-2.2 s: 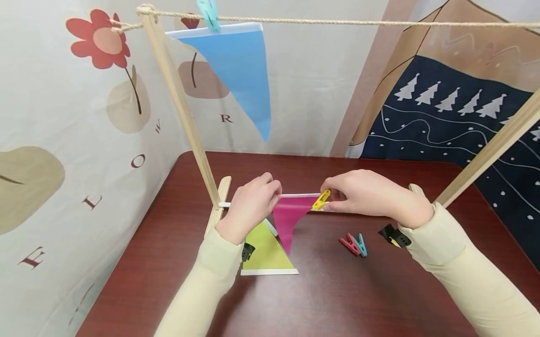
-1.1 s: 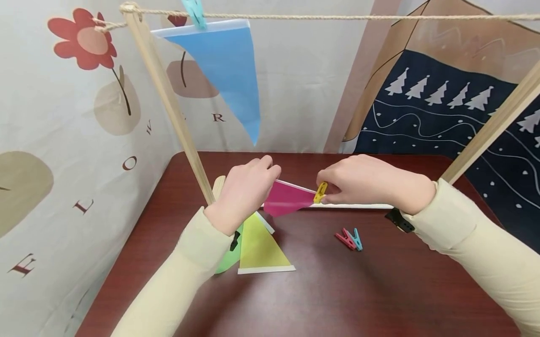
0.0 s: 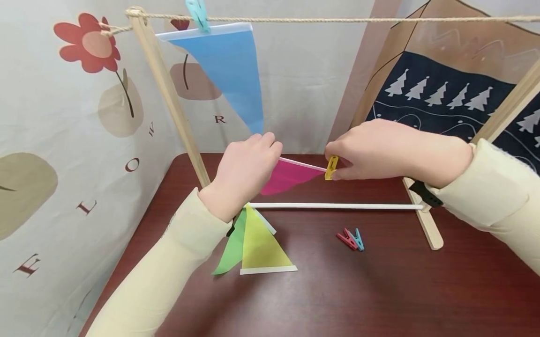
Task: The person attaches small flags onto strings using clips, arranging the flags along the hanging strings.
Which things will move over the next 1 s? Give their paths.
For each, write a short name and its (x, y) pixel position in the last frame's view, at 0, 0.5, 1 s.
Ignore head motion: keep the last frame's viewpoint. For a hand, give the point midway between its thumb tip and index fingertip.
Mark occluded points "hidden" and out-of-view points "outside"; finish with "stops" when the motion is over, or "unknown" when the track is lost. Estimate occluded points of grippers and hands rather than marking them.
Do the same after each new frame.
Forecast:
pink triangular flag: (289, 175) (289, 164) (292, 152)
yellow clothespin: (332, 168) (335, 153) (338, 153)
left hand: (255, 159) (258, 145) (263, 129)
right hand: (326, 173) (331, 159) (329, 158)

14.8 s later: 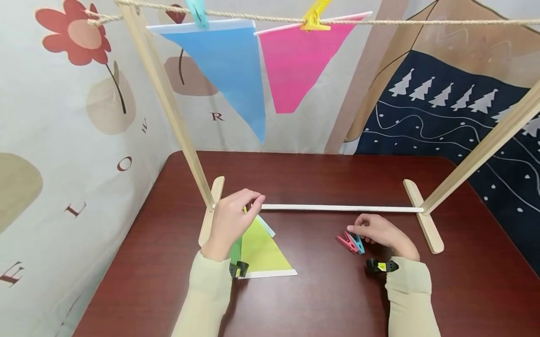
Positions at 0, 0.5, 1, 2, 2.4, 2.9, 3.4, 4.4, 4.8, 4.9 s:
yellow triangular flag: (262, 252) (262, 252) (262, 252) (273, 245) (279, 240) (280, 237) (282, 233) (282, 232) (275, 229) (274, 228)
green triangular flag: (237, 248) (237, 248) (237, 248) (250, 219) (253, 219) (254, 218) (256, 217) (255, 219) (247, 221) (246, 221)
left hand: (255, 200) (255, 205) (267, 227) (279, 246) (282, 251) (277, 245) (276, 241) (275, 249) (271, 253) (270, 253)

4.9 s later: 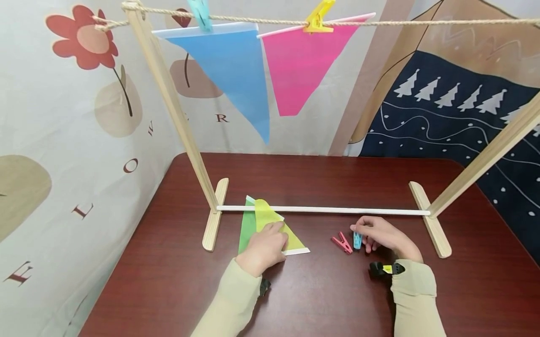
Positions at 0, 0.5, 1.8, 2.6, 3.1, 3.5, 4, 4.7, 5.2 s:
green triangular flag: (249, 224) (249, 223) (257, 213) stops
left hand: (274, 256) (270, 251) (271, 242) (271, 243) (268, 238) (268, 235) (264, 233) (271, 234) (268, 231)

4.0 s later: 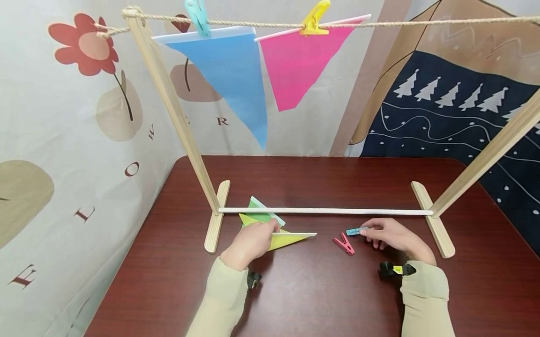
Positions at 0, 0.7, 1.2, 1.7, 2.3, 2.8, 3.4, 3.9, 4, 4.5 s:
yellow triangular flag: (275, 236) (282, 234) (283, 236) (284, 238) (282, 233) (281, 228) (282, 225) (286, 226) stops

